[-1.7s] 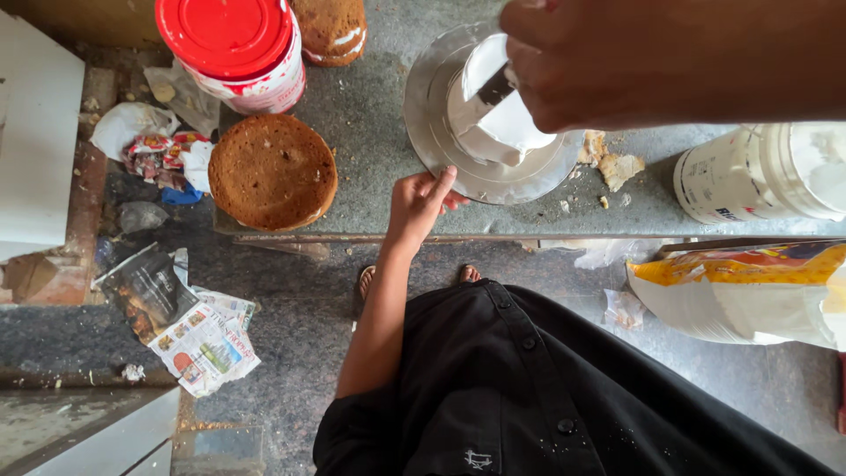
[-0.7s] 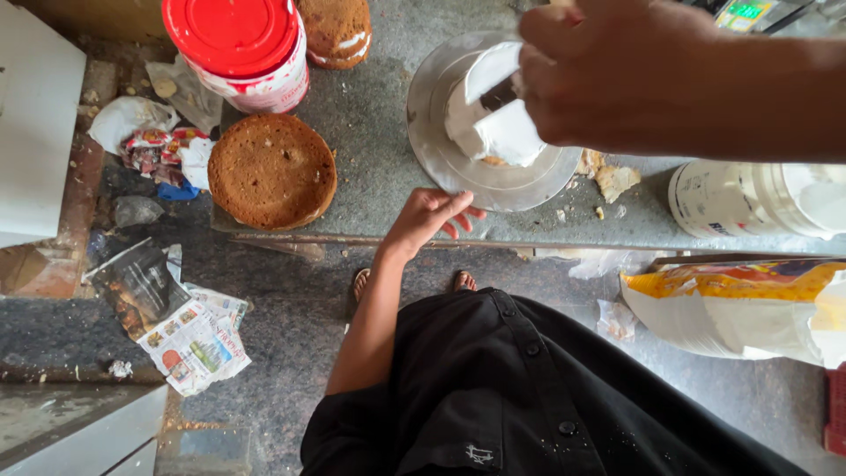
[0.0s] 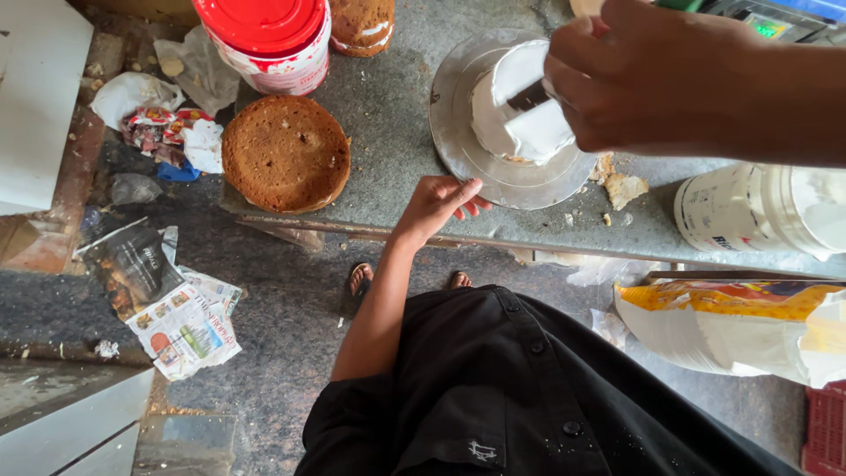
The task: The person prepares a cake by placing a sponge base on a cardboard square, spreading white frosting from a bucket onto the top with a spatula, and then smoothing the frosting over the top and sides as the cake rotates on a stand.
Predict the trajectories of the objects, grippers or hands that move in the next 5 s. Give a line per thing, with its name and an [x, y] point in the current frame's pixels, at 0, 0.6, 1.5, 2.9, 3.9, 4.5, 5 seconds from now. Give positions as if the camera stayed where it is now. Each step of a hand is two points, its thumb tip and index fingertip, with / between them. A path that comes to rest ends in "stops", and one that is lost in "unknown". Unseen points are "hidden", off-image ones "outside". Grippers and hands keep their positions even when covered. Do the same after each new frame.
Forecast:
round metal cake turntable: [516, 120] [510, 118] [512, 126] [495, 127] [493, 134] [495, 135] [458, 146]
white frosted cake: [527, 102] [527, 99] [527, 109] [512, 113] [508, 120] [509, 123] [461, 123]
long metal spatula with green scraper: [539, 91] [567, 80] [545, 108] [534, 117] [540, 129] [551, 142] hidden
left hand: [475, 184]/[481, 196] [469, 180]/[477, 195] [503, 209]/[505, 220] [460, 186]/[461, 209] [464, 202]/[460, 218] [417, 161]/[421, 185] [393, 181]/[389, 207]
right hand: [622, 81]/[636, 77] [648, 66]/[592, 43] [631, 108]/[643, 96] [639, 103]/[643, 86] [661, 143]/[653, 117] [659, 157]/[677, 130] [763, 209]/[797, 209]

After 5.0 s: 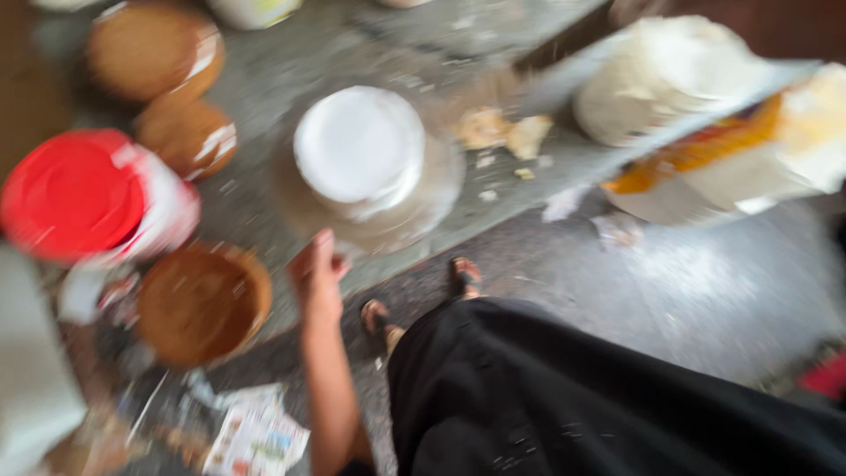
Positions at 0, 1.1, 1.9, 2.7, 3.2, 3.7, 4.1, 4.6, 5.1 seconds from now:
round metal cake turntable: [369, 172] [363, 144] [393, 141] [410, 107] [407, 104] [405, 107] [410, 103] [442, 121] [453, 114]
white frosted cake: [360, 149] [346, 139] [381, 131] [414, 82] [410, 81] [409, 84] [419, 81] [445, 100] [458, 96]
long metal spatula with green scraper: hidden [794, 3] [845, 15] outside [377, 98] [388, 104] [390, 73] [422, 90] [441, 86]
left hand: [324, 237]/[335, 260] [430, 200]/[438, 204] [452, 207]/[452, 198] [365, 186]/[385, 182] [407, 180]/[417, 177] [416, 174]/[428, 179] [442, 176]/[456, 180] [417, 184]/[430, 195] [448, 188]/[458, 203]
right hand: [666, 107]/[700, 91] [771, 0]/outside outside outside [424, 60]/[369, 63] [432, 67]/[410, 47] [450, 16]/[417, 0] [491, 28]/[480, 22] [531, 45]/[552, 27]

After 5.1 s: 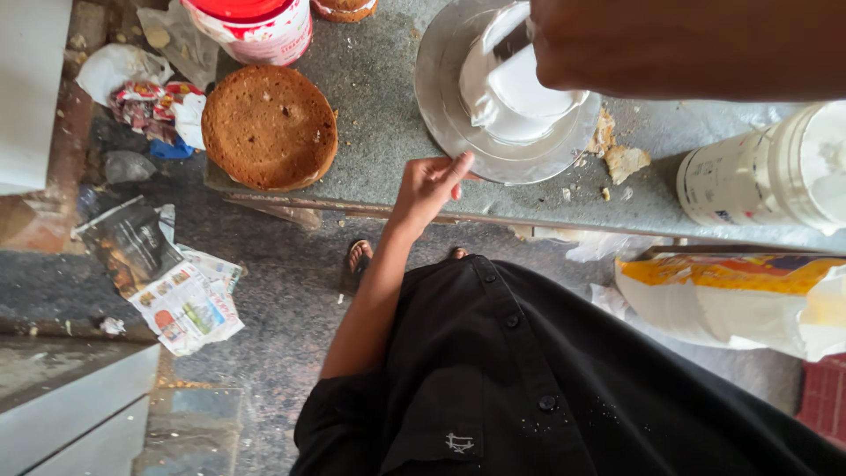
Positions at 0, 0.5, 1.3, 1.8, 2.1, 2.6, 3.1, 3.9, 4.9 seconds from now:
round metal cake turntable: [508, 90] [505, 92] [503, 104] [504, 102] [513, 107] [500, 108] [490, 95] [493, 110] [488, 102]
white frosted cake: [521, 74] [518, 78] [515, 89] [516, 86] [524, 93] [513, 95] [505, 82] [510, 98] [504, 89]
long metal spatula with green scraper: [520, 37] [523, 76] [518, 72] [516, 69] [533, 87] [528, 100] [539, 97] [547, 111] [544, 103]
left hand: [469, 160]/[472, 181] [438, 133]/[443, 152] [435, 148]/[439, 166] [474, 174]/[478, 194] [460, 162]/[464, 182] [439, 155]/[465, 172] [430, 151]/[444, 155] [402, 112]/[425, 113] [386, 123]/[410, 122]

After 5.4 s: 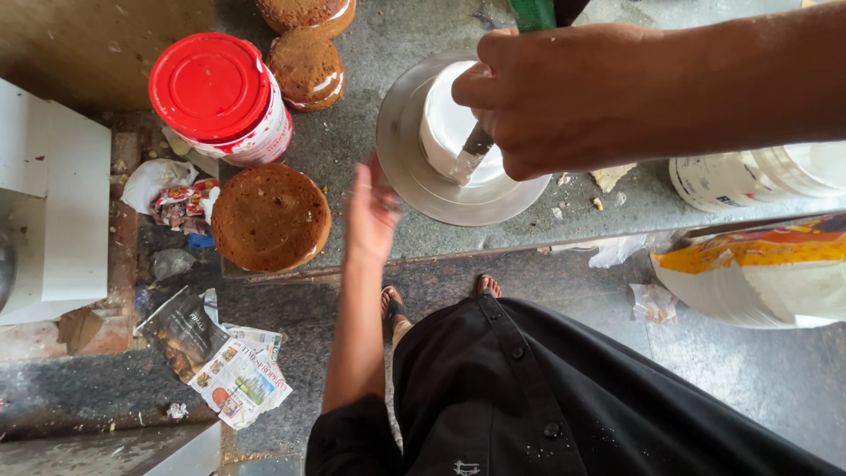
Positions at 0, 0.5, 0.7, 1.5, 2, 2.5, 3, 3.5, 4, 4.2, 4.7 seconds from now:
white frosted cake: [476, 122] [477, 114] [472, 117] [481, 121] [474, 111] [471, 113] [469, 106] [474, 104] [479, 110] [482, 110] [471, 112]
long metal spatula with green scraper: [481, 138] [486, 136] [482, 135] [453, 111] [481, 135] [457, 123] [453, 113] [458, 116] [461, 115] [473, 122] [484, 132]
left hand: [367, 173]/[384, 169] [381, 170]/[396, 171] [437, 201]/[443, 214] [430, 200]/[440, 216] [409, 184]/[419, 210] [418, 182]/[419, 210] [426, 188]/[427, 219] [414, 179]/[425, 198] [436, 190]/[439, 213] [427, 180]/[430, 205] [453, 204]/[456, 215]
right hand: [591, 119]/[598, 97] [586, 117]/[600, 98] [593, 115]/[600, 93] [579, 67]/[571, 52] [596, 113]/[589, 90] [554, 108]/[554, 76] [558, 85]/[556, 68] [570, 81]/[555, 69] [585, 79]/[591, 67] [589, 63]/[594, 51] [595, 74]/[609, 60]

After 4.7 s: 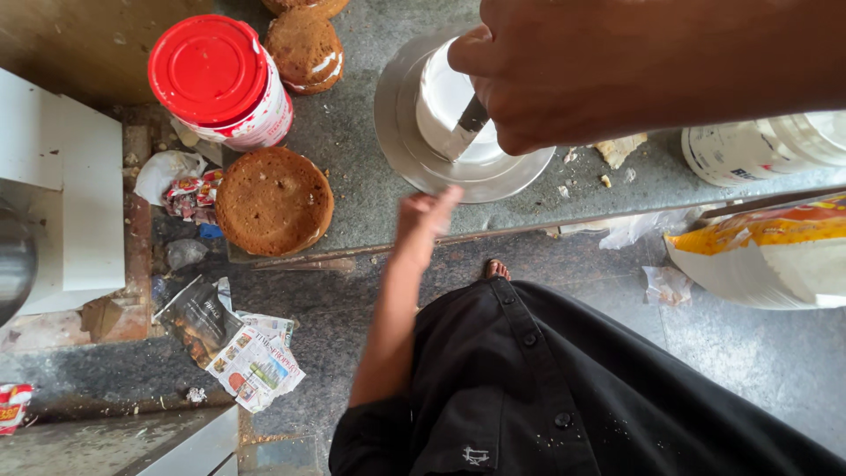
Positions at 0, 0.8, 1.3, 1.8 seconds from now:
round metal cake turntable: [464, 115] [462, 118] [458, 109] [421, 115]
white frosted cake: [473, 99] [474, 102] [466, 91] [416, 94]
long metal spatula with green scraper: [476, 114] [486, 112] [502, 103] outside
left hand: [454, 192]/[458, 204] [430, 178]/[432, 195] [425, 170]/[423, 199] [359, 165]/[358, 175]
right hand: [590, 51]/[601, 35] [602, 89]/[604, 69] [626, 90]/[615, 71] [800, 92]/[808, 64]

